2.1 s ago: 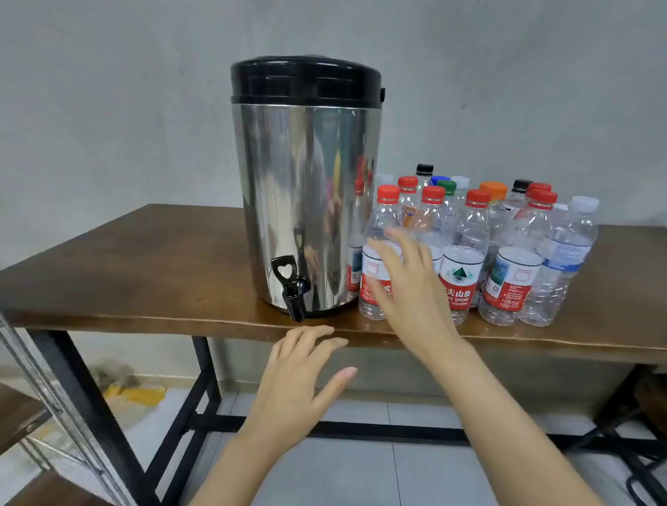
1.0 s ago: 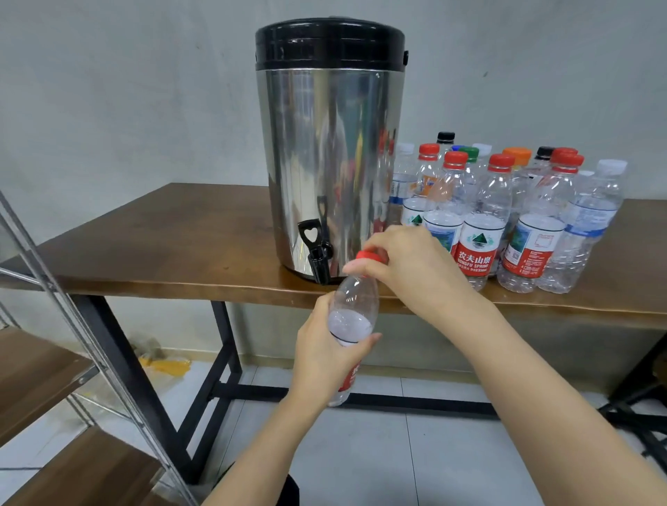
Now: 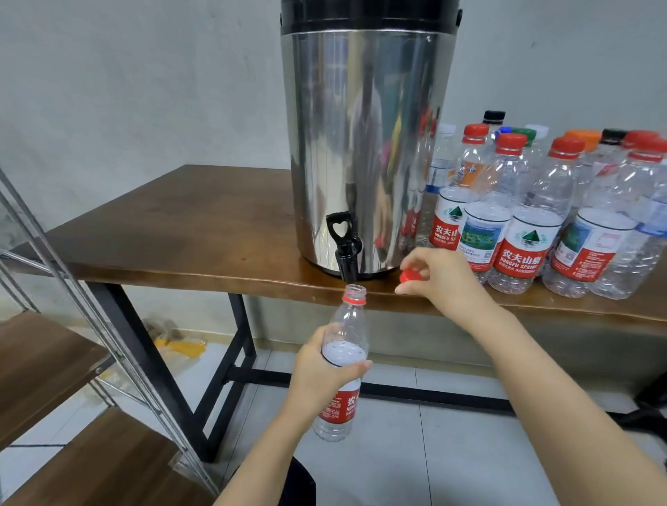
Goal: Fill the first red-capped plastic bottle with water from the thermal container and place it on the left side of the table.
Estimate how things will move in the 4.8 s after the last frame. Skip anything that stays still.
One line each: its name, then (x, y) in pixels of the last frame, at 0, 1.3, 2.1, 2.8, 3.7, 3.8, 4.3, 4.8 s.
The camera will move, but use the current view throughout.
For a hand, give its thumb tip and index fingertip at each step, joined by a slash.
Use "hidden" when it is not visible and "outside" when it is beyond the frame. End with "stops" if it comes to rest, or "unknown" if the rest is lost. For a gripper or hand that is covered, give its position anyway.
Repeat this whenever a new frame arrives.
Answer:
clear plastic bottle with red and white label: (343, 367) (344, 348) stops
black dispenser tap lever: (340, 226) (360, 262) (363, 242) stops
left hand: (370, 365)/(348, 328) (366, 343)/(336, 292) stops
right hand: (394, 291)/(400, 268) (371, 256)/(366, 258) (365, 247)/(362, 249) (366, 250)/(364, 251) (361, 249)/(364, 251) stops

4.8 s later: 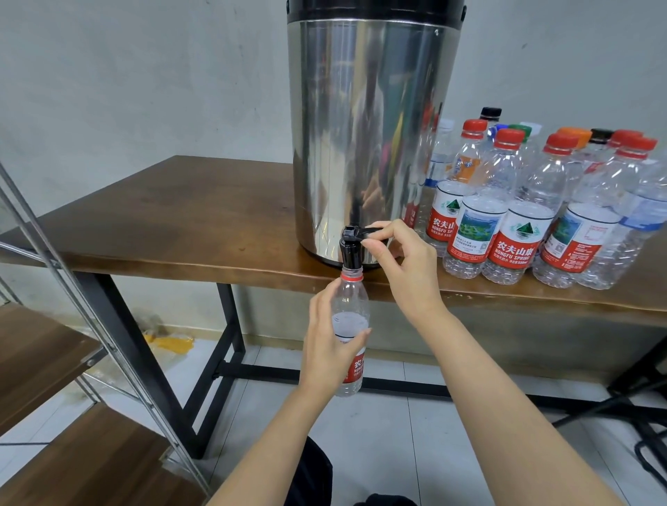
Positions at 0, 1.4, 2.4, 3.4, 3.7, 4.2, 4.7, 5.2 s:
black dispenser tap lever: (369, 232) (369, 231) (369, 231) (370, 236) (370, 239) (344, 217) stops
left hand: (368, 330)/(342, 280) (369, 329)/(342, 279) (369, 331)/(343, 280) (369, 331)/(343, 280) (369, 331)/(343, 281) (368, 330)/(343, 279) (367, 332)/(344, 280) (362, 343)/(340, 291)
right hand: (365, 238)/(368, 240) (365, 239)/(368, 242) (365, 239)/(368, 241) (367, 243)/(367, 240) (374, 248)/(367, 240) (330, 207)/(330, 207) (405, 239)/(410, 237) (397, 272)/(402, 261)

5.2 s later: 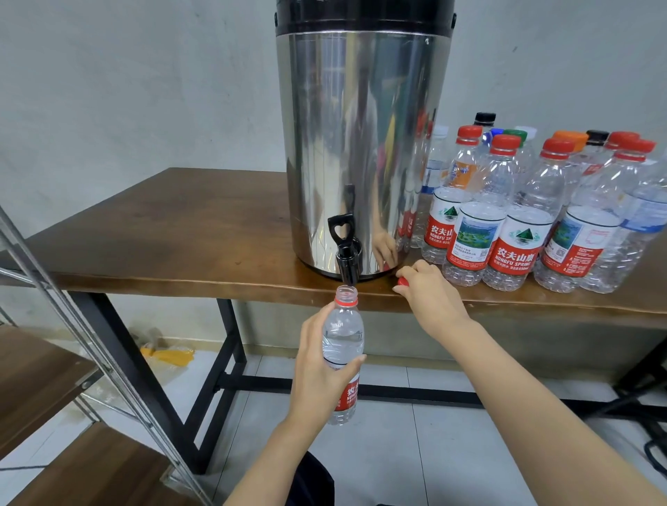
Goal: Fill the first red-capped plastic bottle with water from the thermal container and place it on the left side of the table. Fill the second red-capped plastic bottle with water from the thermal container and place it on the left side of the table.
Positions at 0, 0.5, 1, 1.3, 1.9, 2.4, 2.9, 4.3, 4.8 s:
clear plastic bottle with red and white label: (342, 357) (325, 358) (298, 362) (281, 363) (209, 306) (167, 199) (168, 197) (169, 182) (169, 182)
red bottle cap: (403, 282) (399, 225) (300, 288) (283, 289) (188, 229) (139, 129) (146, 131) (146, 121) (146, 121)
left hand: (362, 357)/(338, 305) (349, 358)/(320, 301) (326, 358)/(296, 299) (312, 357)/(280, 298) (245, 300)/(199, 246) (191, 195)/(140, 152) (201, 243)/(139, 195) (361, 232)/(371, 220) (443, 260)/(452, 250)
right hand: (396, 282)/(400, 270) (391, 229)/(384, 199) (304, 287)/(283, 272) (271, 302)/(284, 285) (244, 227)/(242, 211) (232, 234)/(234, 217) (228, 246)/(235, 226) (413, 243)/(410, 221) (483, 152)/(500, 133)

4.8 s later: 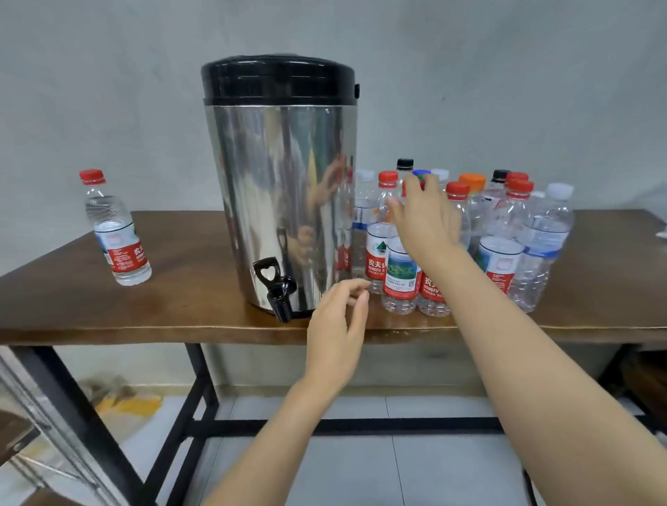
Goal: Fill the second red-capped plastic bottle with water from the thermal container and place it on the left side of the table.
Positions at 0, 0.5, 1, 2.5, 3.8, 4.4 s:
clear plastic bottle with red and white label: (403, 256) (365, 304) (320, 371) (291, 383) stops
red bottle cap: (410, 186) (373, 230) (328, 308) (344, 314) stops
black dispenser tap lever: (268, 271) (268, 271) (268, 271) (268, 271) (282, 298) (291, 285)
left hand: (363, 294)/(370, 285) (401, 312)/(351, 259) (346, 379)/(311, 334) (309, 375)/(274, 336) stops
right hand: (395, 196)/(411, 178) (353, 244)/(355, 223) (313, 321)/(317, 310) (309, 270)/(313, 252) (268, 306)/(278, 303) (295, 290)/(295, 291)

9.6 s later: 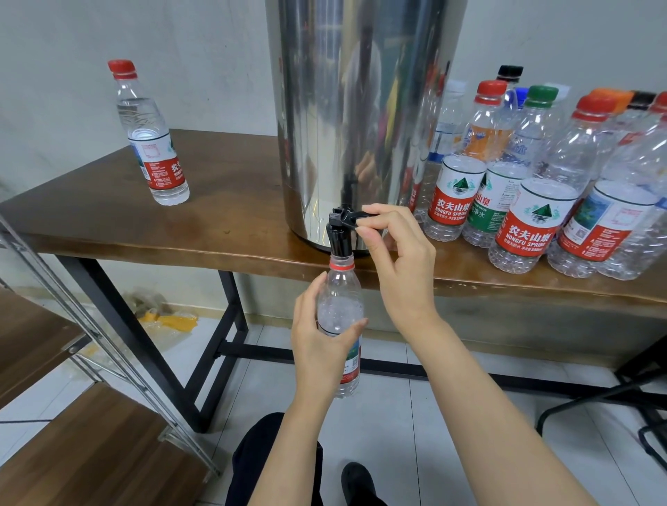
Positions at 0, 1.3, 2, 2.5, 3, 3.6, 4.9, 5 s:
clear plastic bottle with red and white label: (341, 328) (340, 326) (338, 327) (340, 339) (309, 330) (262, 328) (171, 163) (174, 163)
red bottle cap: hidden hidden (392, 232) (419, 257) (331, 218) (267, 242) (141, 82) (145, 83)
black dispenser tap lever: (359, 217) (357, 224) (330, 193) stops
left hand: (366, 319)/(328, 272) (364, 319)/(327, 271) (362, 322)/(329, 272) (365, 337)/(335, 286) (342, 331)/(303, 269) (297, 329)/(254, 265) (208, 218)/(142, 160) (208, 219)/(144, 164)
right hand: (366, 224)/(359, 225) (367, 233)/(359, 220) (360, 179)/(361, 164) (410, 259)/(409, 245) (338, 231)/(310, 201) (237, 259)/(261, 238) (230, 223)/(235, 200) (230, 229)/(232, 208)

